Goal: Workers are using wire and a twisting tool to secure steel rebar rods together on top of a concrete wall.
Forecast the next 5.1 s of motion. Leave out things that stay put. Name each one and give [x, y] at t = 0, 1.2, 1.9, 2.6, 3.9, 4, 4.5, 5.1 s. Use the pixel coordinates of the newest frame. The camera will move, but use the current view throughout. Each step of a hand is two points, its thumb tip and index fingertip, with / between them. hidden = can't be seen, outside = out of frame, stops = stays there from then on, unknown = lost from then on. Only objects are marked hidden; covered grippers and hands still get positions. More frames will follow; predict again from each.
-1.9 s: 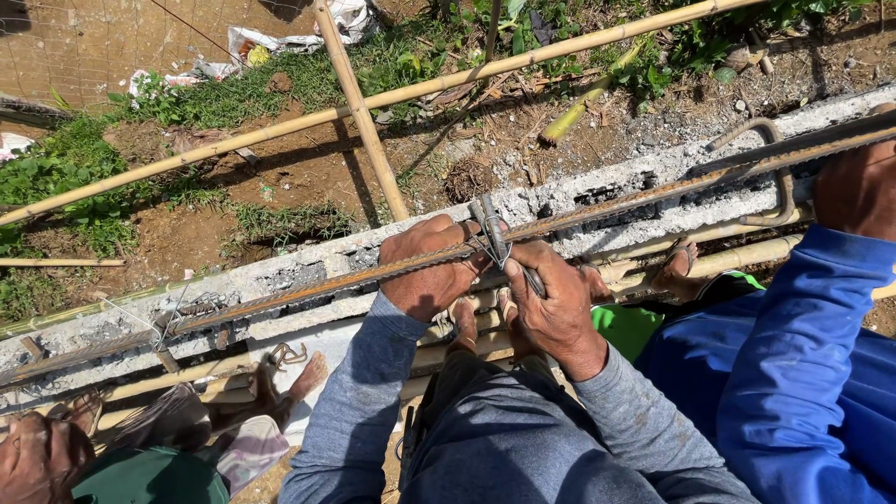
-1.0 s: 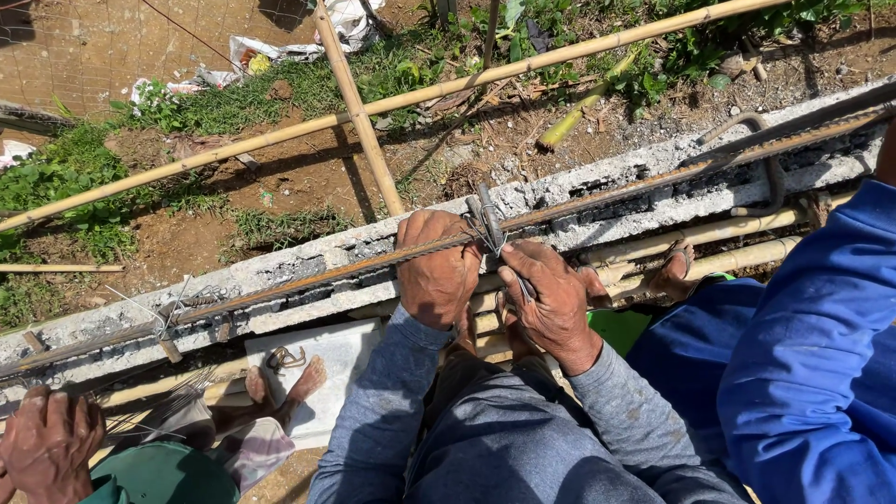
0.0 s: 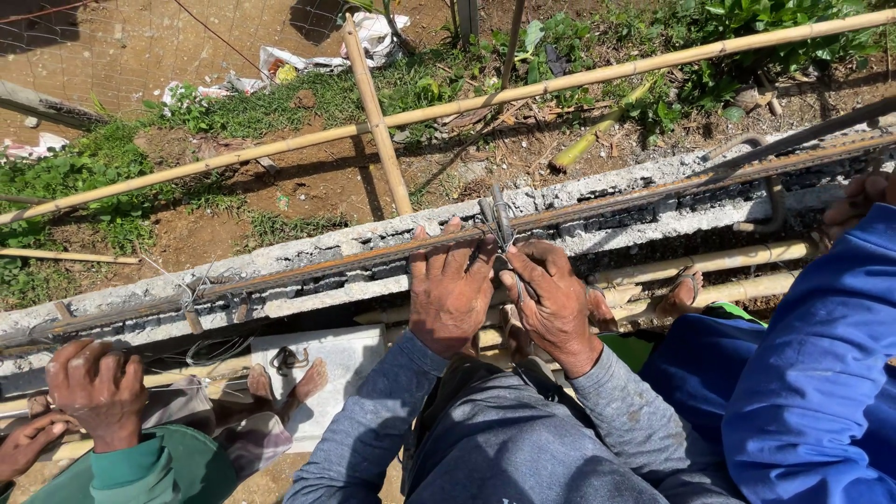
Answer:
hooked steel twisting tool: [526, 290] [533, 368] [557, 327] [493, 279] [510, 364] [508, 366] [507, 345] [538, 320]
thin steel tie wire: [503, 244] [475, 252] [470, 264] [468, 259] [479, 255] [476, 253] [472, 255] [462, 251]
left hand: [487, 273]/[491, 239] [482, 270]/[493, 287] [476, 276]/[486, 288] [467, 271]/[476, 282] [485, 291]/[497, 294] [480, 291]/[488, 294] [463, 283]/[465, 298] [446, 275]/[456, 287]
right hand: [502, 276]/[508, 253] [604, 359]/[594, 331] [658, 404]/[652, 389] [461, 366]/[471, 345] [559, 459]/[569, 413] [571, 468]/[570, 405] [533, 429]/[549, 397] [575, 404]/[579, 407]

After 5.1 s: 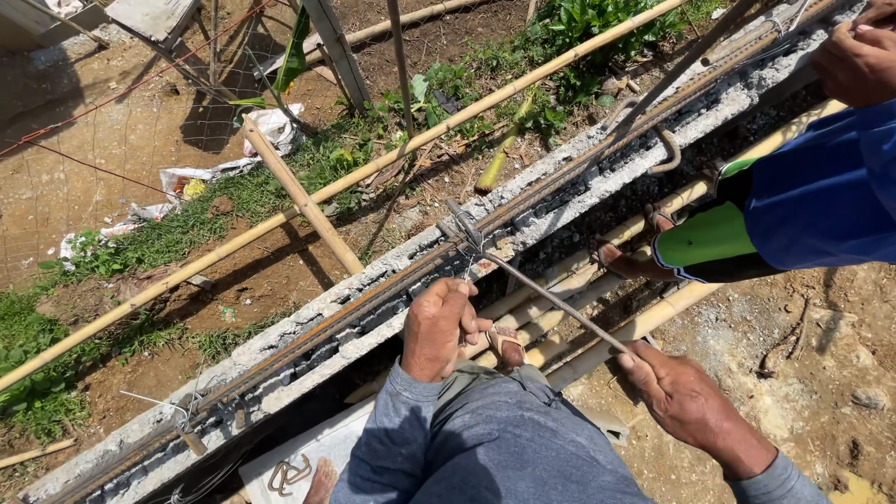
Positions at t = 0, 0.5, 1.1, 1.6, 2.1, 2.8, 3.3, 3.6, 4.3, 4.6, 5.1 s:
hooked steel twisting tool: [556, 301] [549, 309] [540, 312] [539, 328] [548, 332] [567, 334] [560, 355] [552, 348] [527, 330] [524, 335] [534, 335]
left hand: [464, 285]/[476, 294] [462, 282]/[475, 289] [471, 281]/[485, 287] [490, 282]/[502, 289] [491, 288]/[500, 297] [490, 282]/[524, 279] [506, 277]/[521, 290] [497, 271]/[507, 259] [498, 266]/[502, 263] [490, 270]/[500, 269] [513, 273]/[506, 272]
right hand: [620, 360]/[623, 365] [622, 360]/[627, 368] [583, 361]/[563, 387] [578, 366]/[559, 403] [580, 415]/[578, 397] [629, 441]/[635, 385] [643, 461]/[603, 419] [631, 441]/[603, 416] [605, 389]/[601, 402] [598, 397]/[598, 383] [594, 402]/[583, 400]

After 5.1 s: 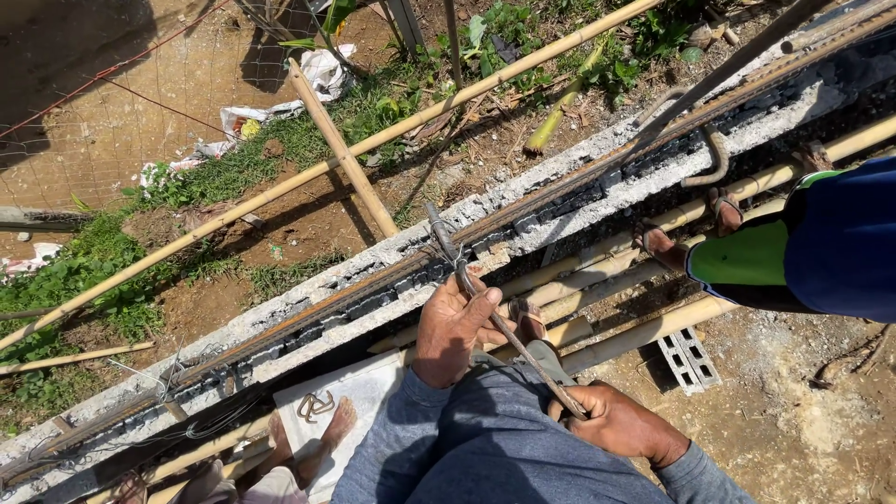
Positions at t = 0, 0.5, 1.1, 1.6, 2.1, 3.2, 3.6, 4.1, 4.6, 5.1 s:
hooked steel twisting tool: [518, 346] [518, 338] [524, 340] [535, 308] [555, 145] [568, 105] [574, 81] [540, 103] [548, 100] [546, 95]
thin steel tie wire: [458, 260] [457, 264] [434, 265] [428, 265] [427, 236] stops
thin steel tie wire: hidden hidden hidden hidden hidden [246, 410] [220, 402] [219, 411] [196, 428] [145, 474]
left hand: [489, 292]/[487, 286] [484, 302]/[480, 279] [463, 294]/[410, 257] [428, 287]/[406, 278] [436, 292]/[413, 276] [286, 414]/[273, 417] [237, 407]/[229, 408] [224, 419]/[225, 415] [200, 448]/[205, 444] outside
right hand: [567, 424]/[557, 420] [576, 404]/[571, 387] [585, 387]/[577, 370] [594, 373]/[585, 347] [561, 277]/[545, 253] [587, 199]/[614, 209] [584, 174]/[601, 189] [564, 184]/[570, 181] [567, 184]/[578, 191] [578, 185]/[585, 190]

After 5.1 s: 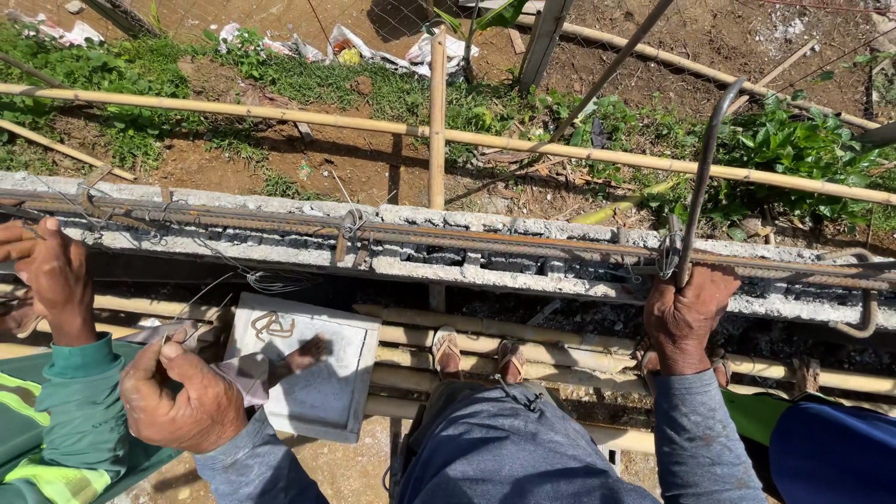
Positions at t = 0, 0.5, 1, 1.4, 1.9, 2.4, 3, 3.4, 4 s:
hooked steel twisting tool: [700, 185] [744, 260] [552, 166] [571, 189] [565, 258] [476, 271] [439, 286] [492, 297] [633, 275]
thin steel tie wire: [189, 311] [406, 292] [508, 223] [507, 232] [532, 342] [469, 356] [455, 332] [470, 370] [562, 360]
left hand: [168, 349]/[164, 351] [349, 260]/[352, 247] [476, 165]/[483, 167] [461, 231]/[488, 202] [497, 320]/[495, 318] [459, 321]/[469, 311] [434, 287]/[426, 282] [450, 323]/[478, 315] [563, 317]/[580, 309]
right hand: [677, 275]/[681, 282] [644, 318]/[635, 307] [524, 292]/[516, 276] [549, 309]/[541, 299] [597, 368]/[582, 368] [488, 392]/[477, 346] [480, 356]/[492, 357] [497, 409]/[491, 416] [581, 387]/[566, 392]

